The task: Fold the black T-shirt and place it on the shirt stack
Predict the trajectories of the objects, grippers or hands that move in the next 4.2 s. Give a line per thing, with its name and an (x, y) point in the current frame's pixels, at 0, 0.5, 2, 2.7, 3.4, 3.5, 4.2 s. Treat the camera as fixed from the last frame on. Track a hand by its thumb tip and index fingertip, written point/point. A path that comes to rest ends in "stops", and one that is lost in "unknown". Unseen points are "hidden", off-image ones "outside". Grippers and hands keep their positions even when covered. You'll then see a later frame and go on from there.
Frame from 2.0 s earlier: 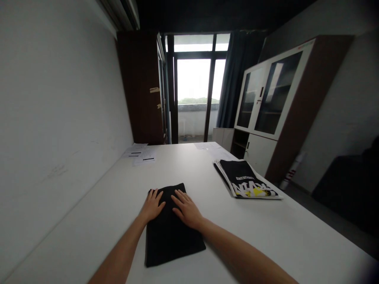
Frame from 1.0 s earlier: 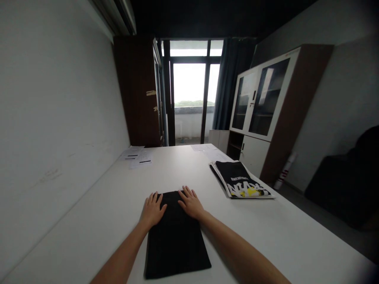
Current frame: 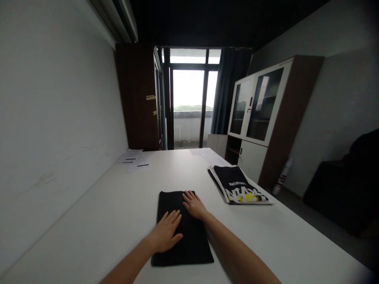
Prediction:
plain black T-shirt: (182, 225) (182, 225) (175, 217) (173, 216) (173, 215) (173, 215) (171, 213)
left hand: (182, 236)/(183, 216) (185, 234)/(181, 214) (171, 218)/(169, 206) (166, 215)/(164, 203) (172, 222)/(171, 207) (174, 224)/(172, 207) (162, 212)/(161, 202)
right hand: (184, 203)/(183, 195) (185, 207)/(183, 198) (180, 226)/(177, 209) (177, 237)/(174, 213) (179, 223)/(182, 206) (181, 223)/(183, 206) (178, 226)/(179, 208)

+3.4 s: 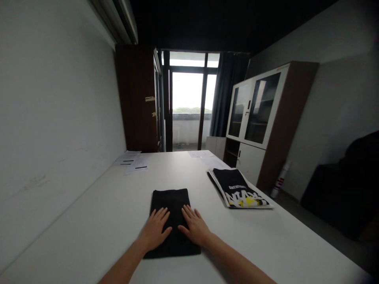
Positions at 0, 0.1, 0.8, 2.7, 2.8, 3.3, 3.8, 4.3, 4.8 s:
plain black T-shirt: (172, 220) (172, 220) (170, 217) (174, 219) (173, 220) (173, 225) stops
left hand: (170, 228)/(169, 211) (173, 230)/(171, 211) (161, 217)/(159, 206) (164, 211)/(157, 203) (164, 211)/(158, 203) (166, 214)/(159, 198) (162, 206)/(164, 202) (167, 214)/(162, 206) (167, 214)/(169, 213)
right hand: (178, 229)/(181, 210) (179, 229)/(182, 211) (177, 232)/(177, 213) (191, 220)/(179, 212) (190, 219)/(180, 211) (181, 220)/(176, 212) (175, 226)/(177, 222) (172, 236)/(171, 220) (175, 229)/(175, 226)

